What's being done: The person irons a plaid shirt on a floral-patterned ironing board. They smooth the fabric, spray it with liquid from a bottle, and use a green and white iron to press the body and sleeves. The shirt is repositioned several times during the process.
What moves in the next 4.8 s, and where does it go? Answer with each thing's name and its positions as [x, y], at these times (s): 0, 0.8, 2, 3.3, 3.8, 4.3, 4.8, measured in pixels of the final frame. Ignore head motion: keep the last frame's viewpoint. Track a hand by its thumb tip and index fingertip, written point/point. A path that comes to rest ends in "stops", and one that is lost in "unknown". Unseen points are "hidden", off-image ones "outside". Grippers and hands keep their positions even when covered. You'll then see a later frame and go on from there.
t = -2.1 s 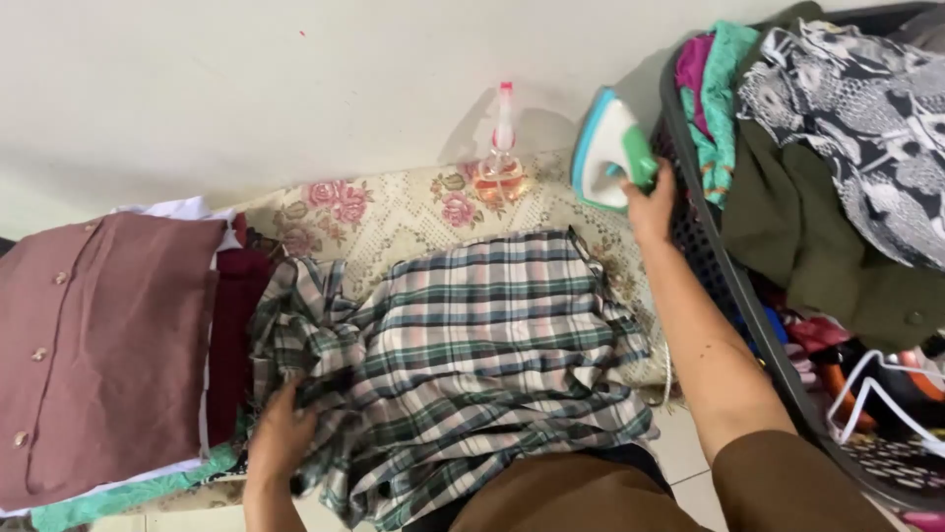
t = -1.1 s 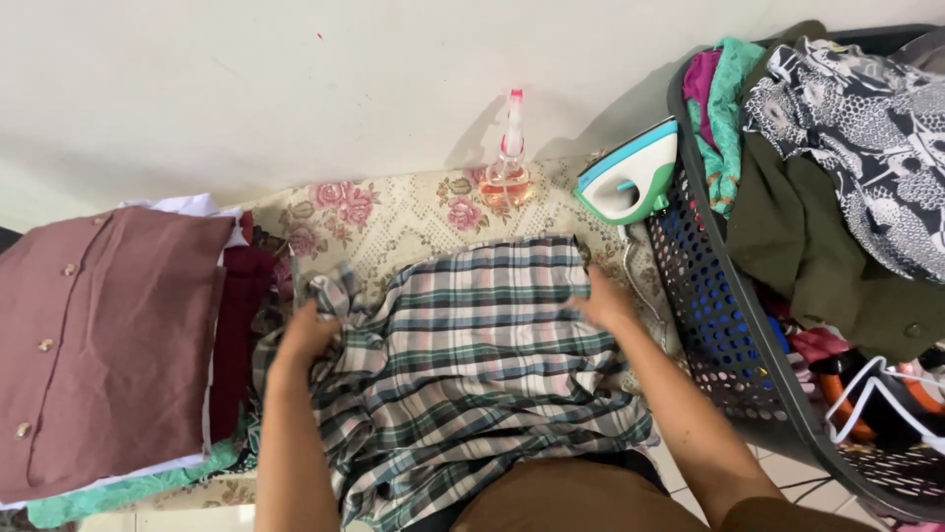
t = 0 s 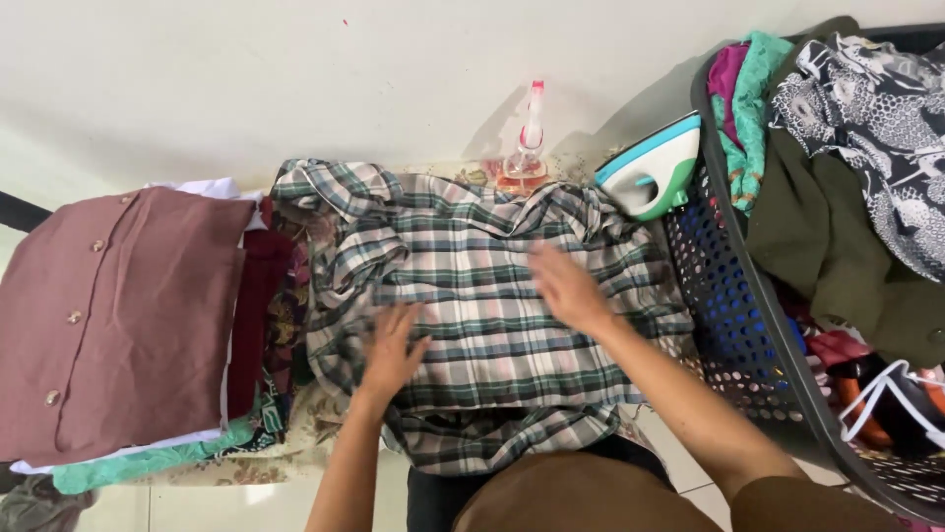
clear spray bottle with pink nozzle: [527, 146] [527, 146] [527, 146] [570, 153] [545, 394] [623, 390] [647, 371]
left hand: [429, 338]/[420, 306] [499, 413]/[515, 364] [405, 340]/[384, 308] [492, 334]/[479, 298] [474, 340]/[468, 299] [511, 354]/[492, 313] [538, 373]/[536, 335]
right hand: [534, 277]/[525, 257] [559, 235]/[563, 203] [598, 338]/[605, 312] [551, 110]/[573, 69] [486, 380]/[479, 358] [574, 353]/[588, 334] [606, 331]/[623, 308]

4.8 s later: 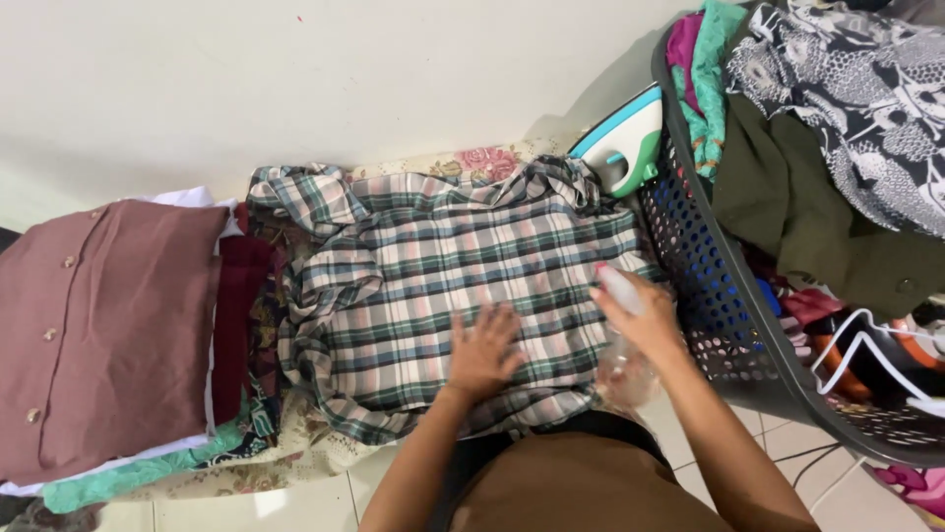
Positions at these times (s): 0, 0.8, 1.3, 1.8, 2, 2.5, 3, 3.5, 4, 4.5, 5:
green and white iron: [623, 142] [623, 142] [623, 142] [623, 142] [623, 142] [624, 139] [601, 88] [598, 309] [620, 269] [627, 278] [557, 277]
clear spray bottle with pink nozzle: [623, 340] [585, 386] [464, 247] [481, 126] [494, 130] stops
left hand: [525, 355]/[520, 317] [499, 343]/[492, 306] [416, 305]/[392, 277] [417, 299]/[393, 275] [416, 305]/[394, 275] [416, 304]/[393, 276] [414, 303]/[392, 276] [416, 304]/[393, 276] [415, 303]/[393, 276] [413, 305]/[394, 279] [407, 305]/[389, 279]
right hand: [584, 306]/[600, 282] [524, 379]/[520, 350] [444, 265]/[440, 207] [460, 108]/[494, 47] [490, 155]/[548, 102] [612, 171]/[638, 156] [608, 136]/[643, 107] [609, 309]/[613, 291] [621, 245]/[643, 231] [643, 249]/[661, 237] [553, 265]/[564, 238]

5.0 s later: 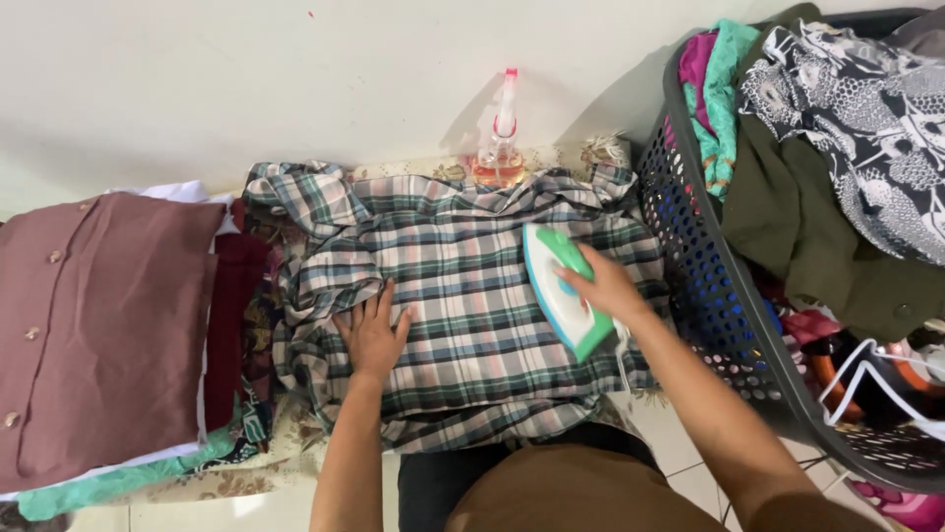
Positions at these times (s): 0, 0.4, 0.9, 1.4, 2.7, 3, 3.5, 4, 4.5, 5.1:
plaid shirt: [461, 299] [457, 300] [461, 311] [461, 320] [473, 322] [479, 307] [474, 320] [474, 325] [468, 309] [485, 301]
green and white iron: [565, 290] [533, 276] [432, 275] [430, 282] [492, 287] [560, 279] [499, 289] [475, 292] [541, 295] [412, 332]
left hand: [406, 310]/[388, 283] [383, 295]/[368, 298] [323, 294]/[267, 265] [260, 286]/[249, 273] [378, 341]/[366, 323] [438, 311]/[435, 300] [379, 356]/[374, 355] [323, 426]/[316, 432] [366, 340]/[339, 308] [342, 305]/[329, 291]
right hand: [558, 275]/[568, 248] [533, 274]/[517, 238] [426, 275]/[408, 245] [421, 283]/[406, 254] [491, 284]/[472, 252] [566, 270]/[556, 237] [501, 285]/[481, 255] [472, 286]/[455, 255] [549, 292]/[534, 256] [386, 338]/[375, 309]

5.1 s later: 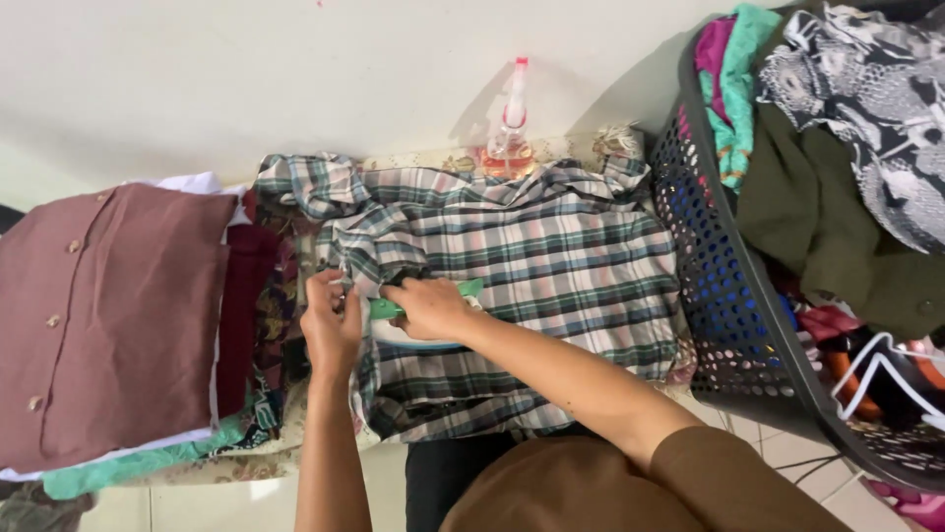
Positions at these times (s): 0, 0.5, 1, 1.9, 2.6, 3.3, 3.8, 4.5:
plaid shirt: [490, 288] [479, 293] [479, 287] [482, 292] [484, 288] [479, 289] [480, 282] [498, 260]
green and white iron: [416, 318] [586, 264] [449, 364] [607, 341] [647, 321] [498, 344] [457, 341] [482, 314]
left hand: [349, 292]/[336, 277] [379, 365]/[322, 332] [358, 359]/[316, 345] [360, 342]/[354, 353] [347, 337]/[334, 334] [332, 346]/[309, 327] [351, 336]/[320, 316] [395, 315]/[349, 281]
right hand: [392, 325]/[382, 296] [587, 260]/[582, 223] [447, 382]/[418, 352] [603, 345]/[622, 301] [655, 309]/[679, 277] [501, 359]/[478, 320] [444, 354]/[436, 311] [472, 320]/[476, 272]

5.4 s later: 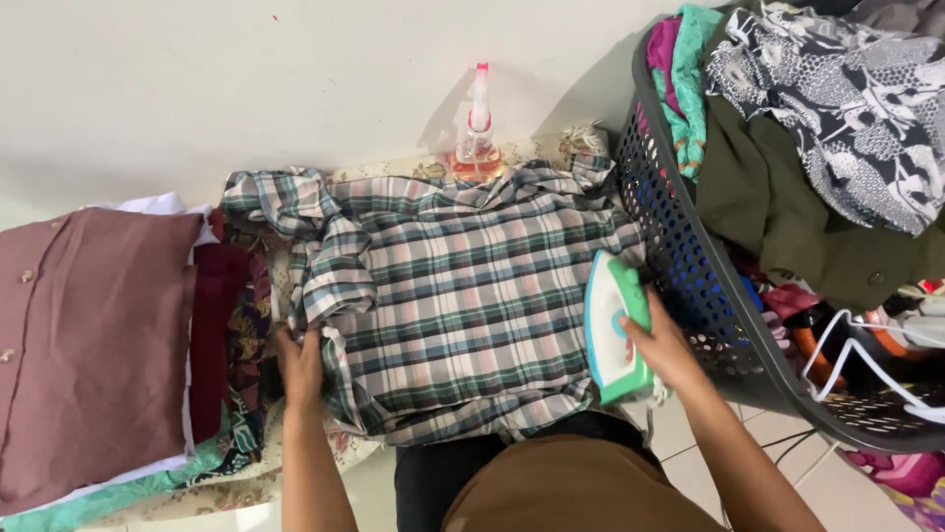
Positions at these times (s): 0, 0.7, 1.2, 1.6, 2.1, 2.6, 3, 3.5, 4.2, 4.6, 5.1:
plaid shirt: [455, 296] [457, 295] [415, 303] [453, 267] [457, 294] [448, 295] [479, 276] [454, 301] [451, 297] [442, 303] [442, 304]
green and white iron: [616, 327] [617, 330] [484, 287] [388, 313] [533, 322] [507, 317] [430, 298] [610, 279] [595, 290] [555, 354] [575, 336]
left hand: [311, 329]/[297, 325] [359, 330]/[319, 282] [256, 295]/[253, 279] [317, 295]/[299, 286] [355, 339]/[311, 311] [366, 333]/[325, 308] [350, 339]/[320, 314] [351, 340]/[322, 315] [325, 332]/[294, 308] [314, 344]/[269, 321] [305, 355]/[270, 333]
right hand: [617, 318]/[641, 284] [617, 320]/[632, 286] [484, 289]/[461, 258] [363, 317]/[379, 307] [527, 327]/[531, 284] [502, 318]/[507, 279] [417, 294]/[423, 250] [617, 258]/[636, 236] [593, 276]/[608, 250] [558, 365]/[536, 317] [569, 335]/[579, 303]

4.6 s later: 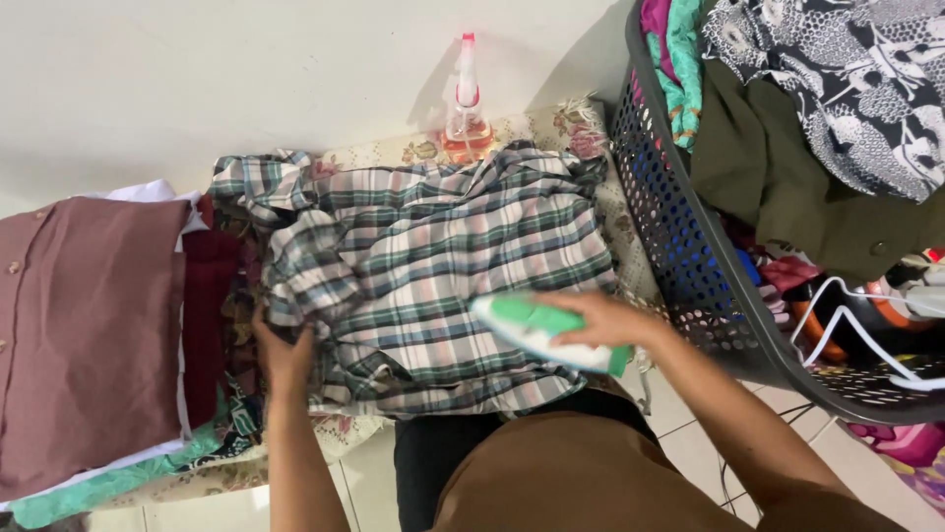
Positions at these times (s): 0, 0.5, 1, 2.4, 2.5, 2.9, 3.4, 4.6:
plaid shirt: [436, 284] [436, 285] [420, 289] [450, 281] [447, 280] [452, 290] [450, 289] [404, 263]
green and white iron: [546, 332] [568, 314] [591, 269] [622, 204] [614, 188] [580, 97] stops
left hand: [307, 327]/[261, 306] [298, 339]/[263, 318] [251, 349]/[201, 338] [371, 337]/[350, 316] [371, 335]/[349, 314] [374, 338]/[352, 317] [371, 339]/[351, 317] [275, 322]/[222, 332]
right hand: [549, 343]/[527, 296] [562, 313]/[573, 280] [591, 252]/[610, 235] [627, 245]/[662, 222] [621, 226]/[654, 203] [591, 133]/[615, 107] [578, 133]/[593, 115] [577, 211]/[590, 173]

